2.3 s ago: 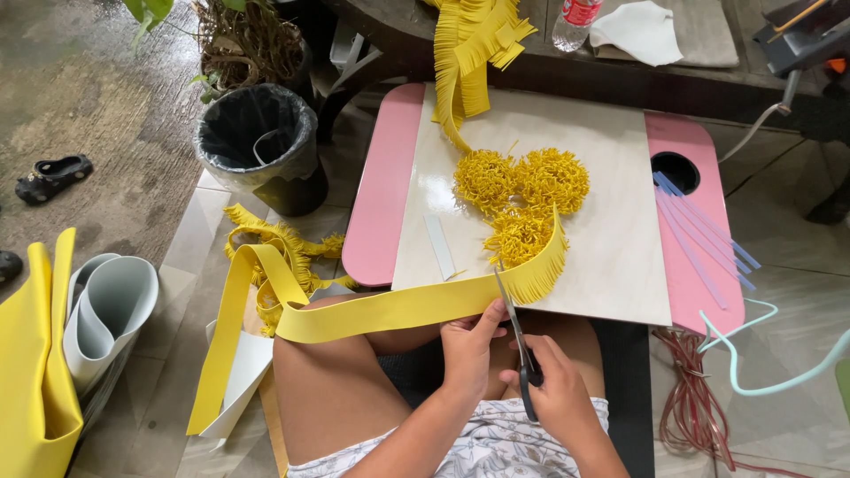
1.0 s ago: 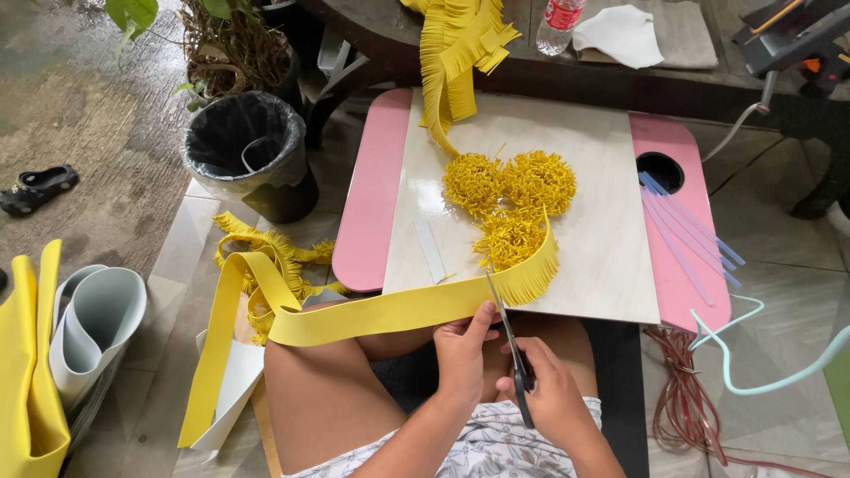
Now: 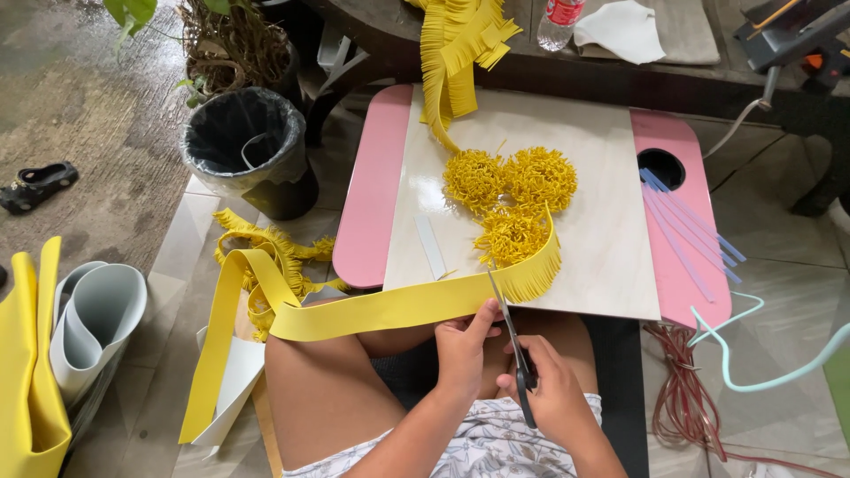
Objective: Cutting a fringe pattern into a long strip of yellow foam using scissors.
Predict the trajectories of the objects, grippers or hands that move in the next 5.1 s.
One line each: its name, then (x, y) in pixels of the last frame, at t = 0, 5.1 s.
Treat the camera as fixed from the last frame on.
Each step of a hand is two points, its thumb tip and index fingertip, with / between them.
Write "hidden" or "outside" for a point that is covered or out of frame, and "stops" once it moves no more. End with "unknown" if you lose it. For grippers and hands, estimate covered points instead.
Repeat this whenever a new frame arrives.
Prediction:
black-handled scissors: (515, 351) (528, 337)
long yellow foam strip: (352, 315) (354, 282)
right hand: (495, 382)/(509, 350) (510, 363)/(509, 353)

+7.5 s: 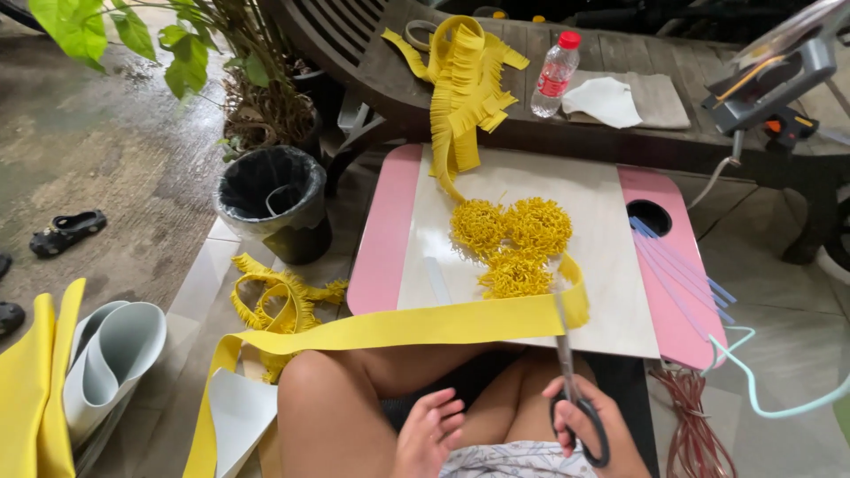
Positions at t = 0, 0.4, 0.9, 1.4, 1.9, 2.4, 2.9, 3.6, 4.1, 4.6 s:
black-handled scissors: (567, 374) (529, 391) (533, 387) (532, 379) (533, 378) (526, 394) (524, 381) (523, 386) (524, 398) (523, 388)
long yellow foam strip: (359, 332) (341, 340) (355, 341) (356, 350) (352, 352) stops
left hand: (431, 416)/(443, 394) (487, 353)/(490, 339) (504, 358)/(506, 357) (507, 360)/(507, 362) (507, 360)/(508, 360) (494, 341)/(498, 338) stops
right hand: (559, 405)/(548, 397) (522, 422)/(515, 411) (530, 415)/(511, 391) (521, 408)/(510, 385) (520, 407)/(513, 386) (524, 422)/(505, 398) (507, 413)/(507, 399) (504, 414)/(508, 398) stops

